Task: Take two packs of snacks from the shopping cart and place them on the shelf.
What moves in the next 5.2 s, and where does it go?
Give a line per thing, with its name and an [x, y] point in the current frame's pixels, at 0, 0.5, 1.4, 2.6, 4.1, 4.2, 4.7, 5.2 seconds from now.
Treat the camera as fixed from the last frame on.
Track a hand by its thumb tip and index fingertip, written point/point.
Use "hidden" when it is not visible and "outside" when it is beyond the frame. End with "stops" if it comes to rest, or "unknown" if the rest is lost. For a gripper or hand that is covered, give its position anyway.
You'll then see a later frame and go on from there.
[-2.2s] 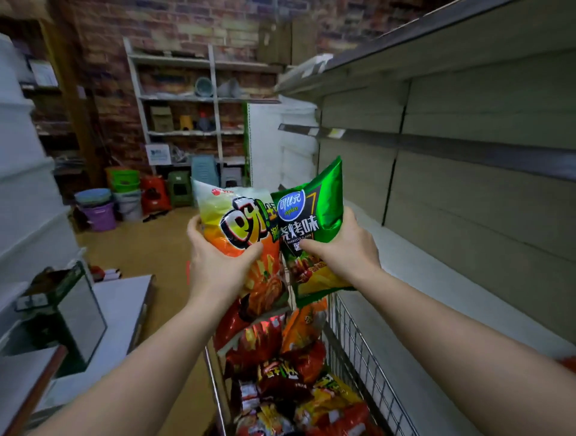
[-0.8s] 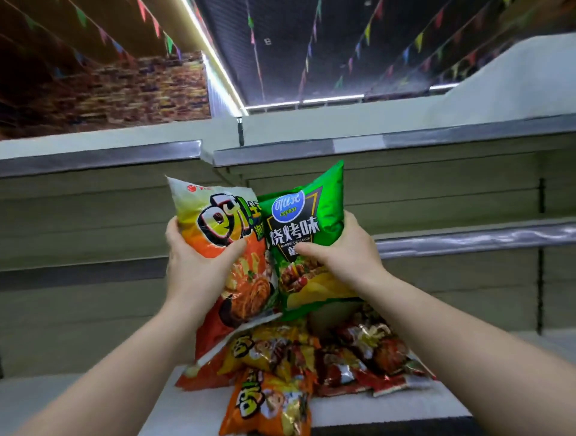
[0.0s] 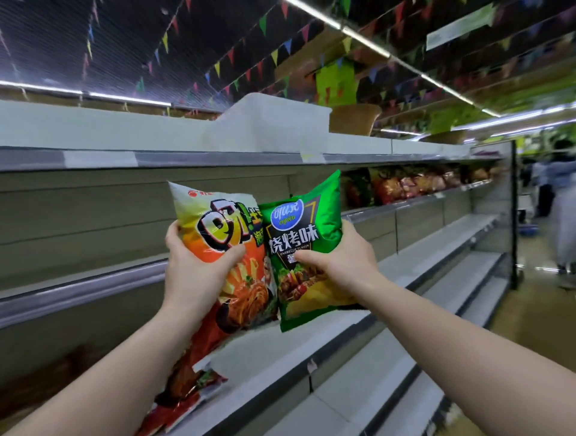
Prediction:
orange and yellow snack bag with pasta picture: [229, 265] [349, 233] [373, 198] [366, 190] [355, 193] [355, 193] [363, 189] [374, 184]
green barbecue chip bag: [308, 252] [402, 226] [403, 190] [358, 191] hidden hidden hidden hidden
left hand: [244, 244]/[183, 214] [358, 215]/[312, 197] [382, 179]/[353, 183] [354, 178]/[354, 185] [352, 183]/[338, 184] [354, 182]/[336, 185] [356, 178]/[340, 175] [353, 185]/[353, 183]
right hand: [293, 251]/[321, 223] [393, 223]/[410, 205] [396, 184]/[402, 183] [345, 186]/[345, 189] [357, 183]/[353, 180] [357, 183]/[353, 180] [362, 182]/[359, 172] [364, 185]/[357, 183]

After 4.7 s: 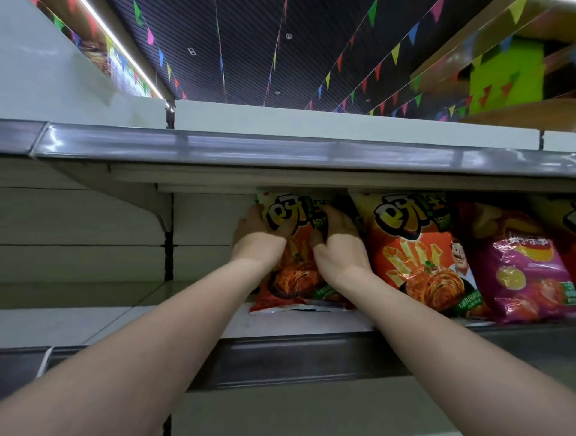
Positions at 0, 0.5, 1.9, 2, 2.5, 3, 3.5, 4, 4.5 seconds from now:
orange and yellow snack bag with pasta picture: [295, 252] [308, 243] hidden hidden hidden hidden hidden hidden hidden
left hand: [292, 216]/[261, 202] [199, 237]/[202, 228] unknown
right hand: [312, 229]/[322, 200] [227, 243]/[213, 233] unknown

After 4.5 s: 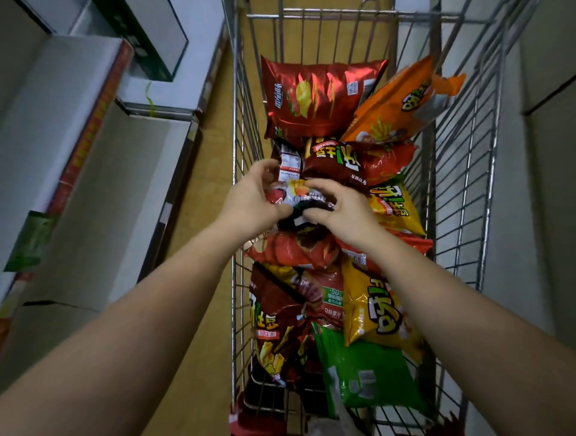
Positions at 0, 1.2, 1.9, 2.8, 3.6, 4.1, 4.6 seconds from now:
dark brown potato stick bag: [295, 203] [319, 189] [318, 208] [328, 160] [329, 217] [313, 225] [305, 217]
red tomato potato stick bag: [387, 250] [387, 250] [387, 250] [387, 250] [387, 250] [387, 250] [392, 226]
left hand: [294, 206]/[281, 159] [318, 110]/[310, 127] [341, 173]/[296, 172] [314, 142]/[341, 165] [344, 215]/[318, 178] [329, 220]/[285, 200] [318, 215]/[270, 190]
right hand: [302, 210]/[301, 179] [343, 151]/[358, 147] [366, 169]/[343, 176] [357, 186]/[338, 186] [360, 176]/[346, 180] [387, 210]/[400, 181] [399, 229]/[410, 191]

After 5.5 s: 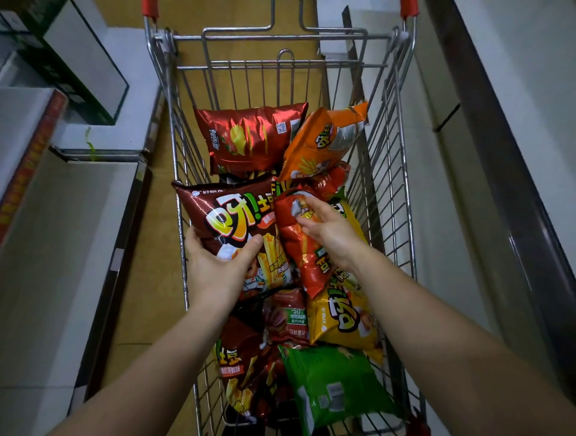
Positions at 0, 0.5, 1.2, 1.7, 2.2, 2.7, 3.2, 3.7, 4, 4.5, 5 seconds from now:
dark brown potato stick bag: [243, 234] [247, 240] [213, 213] [241, 230] [258, 222] [259, 222] [231, 184] outside hidden hidden hidden
red tomato potato stick bag: [306, 238] [318, 241] [311, 251] [310, 260] [329, 243] [332, 243] [370, 247] hidden hidden hidden hidden
left hand: [257, 235]/[201, 216] [267, 240]/[211, 220] [241, 215]/[173, 189] [259, 235]/[204, 203] [277, 219]/[227, 192] [283, 223]/[223, 188] [265, 186]/[176, 144] outside unknown
right hand: [311, 235]/[301, 200] [302, 236]/[333, 210] [334, 244]/[300, 208] [337, 260]/[307, 222] [315, 231]/[323, 240] [305, 232]/[333, 221] [291, 193]/[345, 161] outside unknown

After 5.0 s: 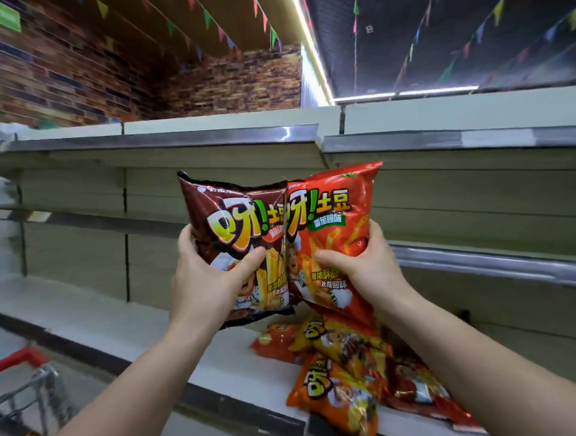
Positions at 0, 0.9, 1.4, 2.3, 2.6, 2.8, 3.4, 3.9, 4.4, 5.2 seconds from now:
dark brown potato stick bag: [241, 250] [536, 283] outside outside outside outside outside outside outside outside
red tomato potato stick bag: [333, 243] outside hidden hidden hidden outside outside outside outside outside
left hand: [260, 247]/[203, 214] outside/[475, 220] outside outside outside outside outside outside outside outside
right hand: [310, 256]/[341, 216] outside unknown

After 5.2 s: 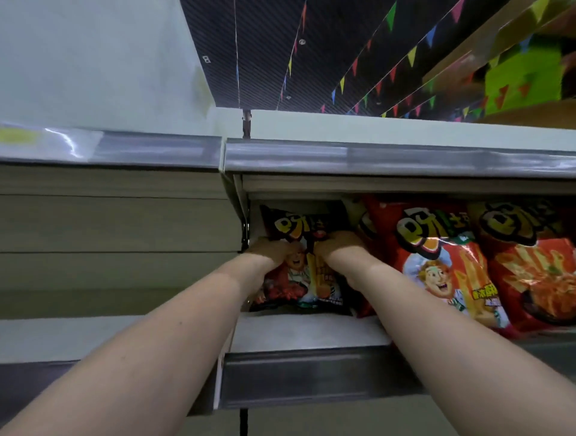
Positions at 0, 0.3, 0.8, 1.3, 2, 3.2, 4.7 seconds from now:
dark brown potato stick bag: [301, 259] [302, 250] [299, 249] [300, 248] [282, 261] hidden hidden
left hand: [301, 246]/[296, 254] [305, 247]/[303, 239] [294, 251]/[292, 245] [292, 243]/[270, 233] [89, 278]/[85, 267] unknown
right hand: [318, 245]/[318, 249] [312, 241]/[318, 235] [307, 247]/[312, 231] [308, 244]/[320, 236] [137, 285]/[133, 268] unknown

